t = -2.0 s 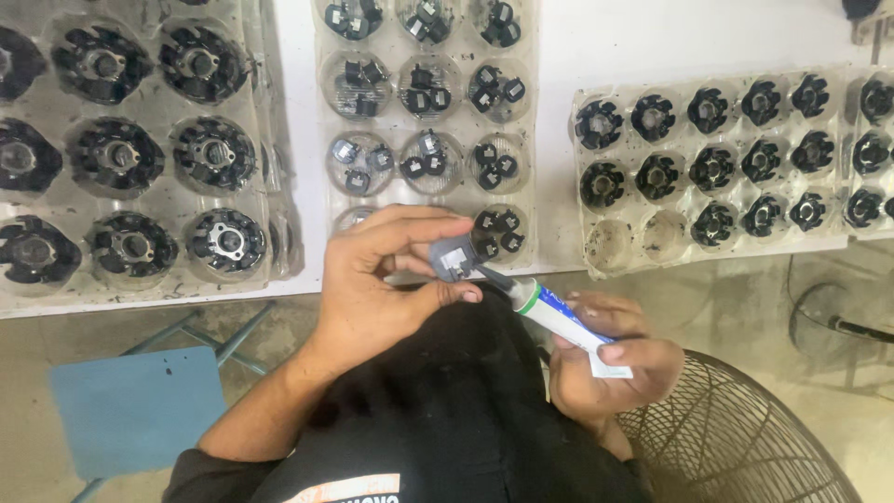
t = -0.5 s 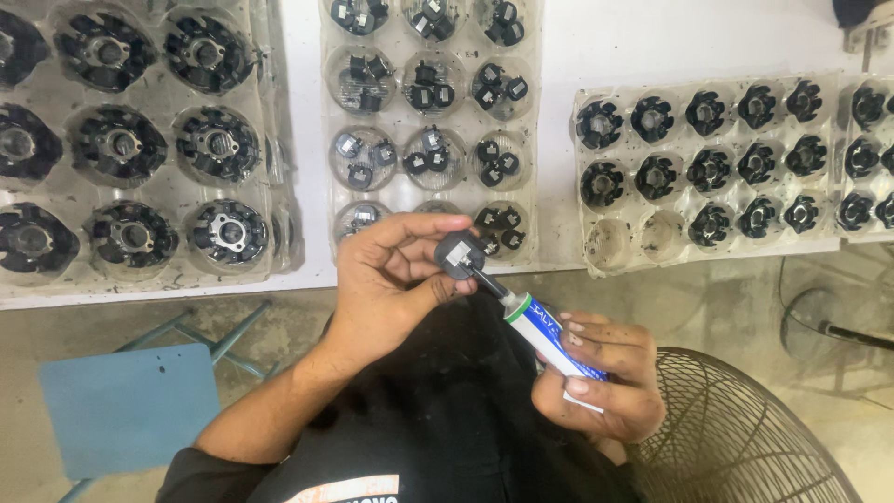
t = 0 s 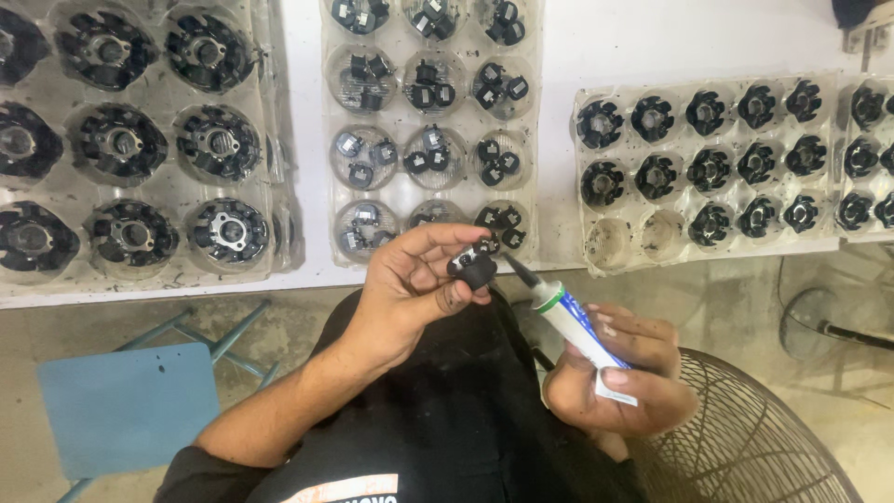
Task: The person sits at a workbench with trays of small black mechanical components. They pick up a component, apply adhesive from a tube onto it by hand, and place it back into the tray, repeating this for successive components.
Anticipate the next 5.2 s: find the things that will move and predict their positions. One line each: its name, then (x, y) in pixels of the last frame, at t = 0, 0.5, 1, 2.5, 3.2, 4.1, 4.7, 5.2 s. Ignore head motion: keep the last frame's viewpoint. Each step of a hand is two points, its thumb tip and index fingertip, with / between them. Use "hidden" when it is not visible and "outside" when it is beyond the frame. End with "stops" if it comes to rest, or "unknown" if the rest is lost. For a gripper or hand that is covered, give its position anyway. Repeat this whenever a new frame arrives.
white and blue adhesive tube: (576, 328) (556, 319) (556, 314) (621, 315) (629, 302) (580, 254) (560, 288) (558, 307)
small black round component: (474, 268) (476, 269) (470, 263) (440, 214) stops
small black round component: (358, 67) (358, 67) (358, 67) (358, 67) (358, 67) (358, 85) (437, 216) (437, 235)
left hand: (470, 291)/(479, 236) (468, 294)/(481, 247) (456, 276)/(474, 241) (432, 207)/(432, 209) (421, 147)/(432, 136) (382, 98)/(374, 64) (445, 237)/(443, 179) (447, 255)/(442, 192)
right hand: (573, 329)/(620, 357) (554, 335)/(600, 356) (563, 326)/(600, 344) (621, 319)/(668, 347) (632, 310)/(674, 335) (572, 278)/(622, 277) (564, 286)/(616, 306) (557, 305)/(612, 328)

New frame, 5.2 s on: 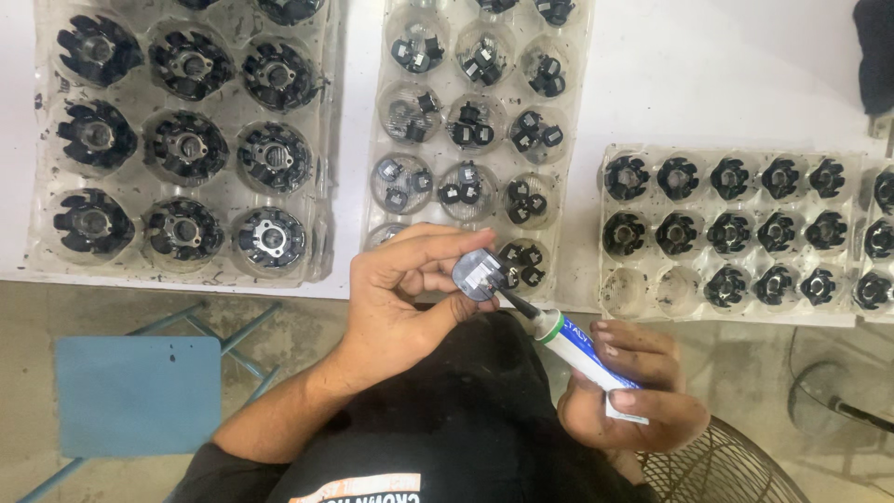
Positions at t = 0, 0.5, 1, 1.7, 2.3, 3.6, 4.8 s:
white and blue adhesive tube: (580, 354) (562, 357) (561, 357) (571, 348) (569, 345) (625, 318) (583, 362)
small black round component: (478, 274) (476, 278) (476, 273) (499, 291) (494, 284) hidden (396, 104)
small black round component: (415, 130) (415, 130) (415, 130) (415, 130) (415, 130) hidden (490, 283)
left hand: (482, 292)/(487, 235) (473, 299)/(487, 241) (477, 298)/(486, 239) (491, 316)/(508, 264) (477, 300)/(501, 263) (412, 127)/(397, 108) (483, 302)/(500, 249)
right hand: (579, 351)/(631, 381) (551, 382)/(594, 397) (553, 381)/(593, 399) (566, 361)/(606, 388) (571, 360)/(609, 384) (620, 323)/(664, 351) (577, 369)/(626, 391)

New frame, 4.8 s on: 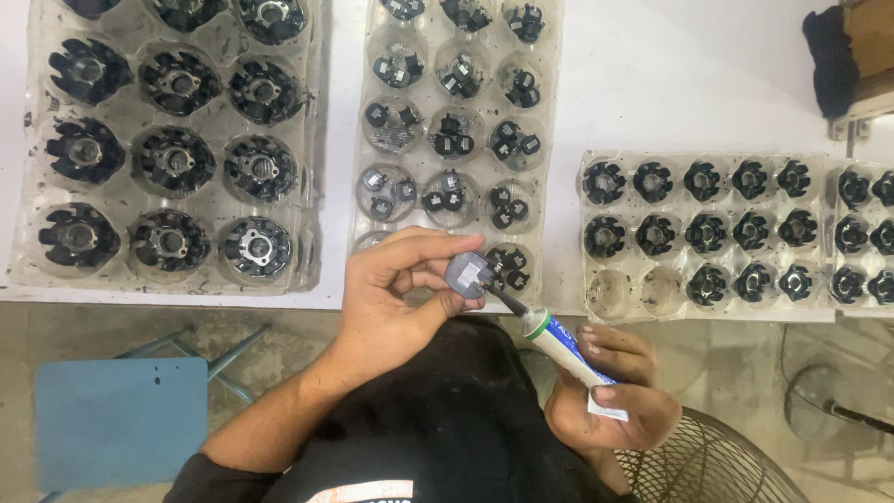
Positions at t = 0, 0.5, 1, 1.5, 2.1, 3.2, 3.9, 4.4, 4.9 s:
white and blue adhesive tube: (564, 351) (554, 360) (554, 359) (548, 347) (557, 343) (599, 328) (612, 312) (605, 302) (568, 323)
small black round component: (469, 274) (472, 285) (471, 280) (483, 284) (484, 287) (386, 144) hidden hidden (395, 138)
small black round component: (409, 115) (409, 115) (409, 115) (409, 115) (409, 115) (409, 115) (416, 131) (421, 144) (481, 246)
left hand: (464, 294)/(477, 240) (462, 308)/(483, 250) (467, 304)/(481, 247) (479, 302)/(492, 253) (474, 306)/(491, 265) (398, 152)/(373, 142) (409, 122)/(408, 104) (436, 157)/(427, 128) (472, 265)/(477, 218)
right hand: (559, 358)/(606, 375) (545, 396)/(591, 394) (554, 379)/(592, 394) (548, 369)/(586, 379) (540, 389)/(589, 380) (593, 336)/(636, 361) (606, 319)/(646, 340) (604, 313)/(647, 318) (566, 325)/(611, 348)

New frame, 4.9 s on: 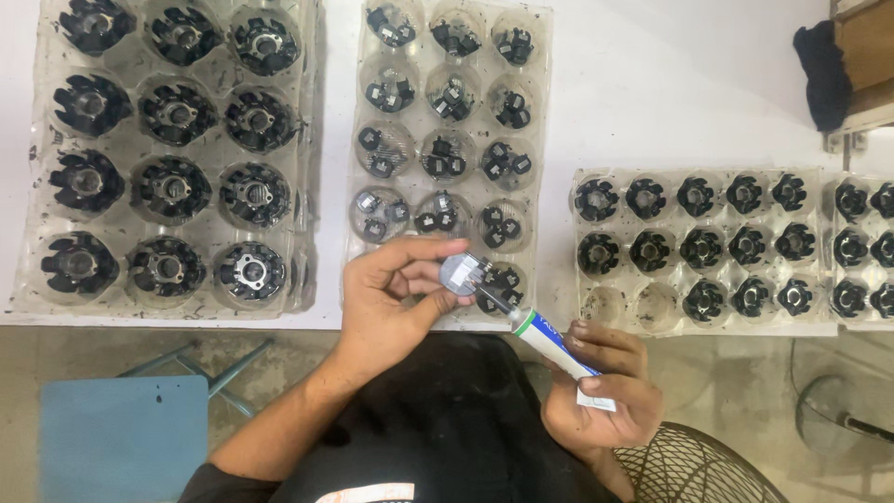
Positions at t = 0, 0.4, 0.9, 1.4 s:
white and blue adhesive tube: (553, 348) (537, 353) stops
small black round component: (462, 274) (460, 285) (458, 286) (468, 292)
left hand: (457, 291)/(461, 245) (451, 305)/(461, 255) (455, 310)/(462, 256) (468, 313)/(472, 265)
right hand: (551, 350)/(595, 373) (536, 377)/(569, 389) (537, 382)/(566, 396) (542, 373)/(570, 387)

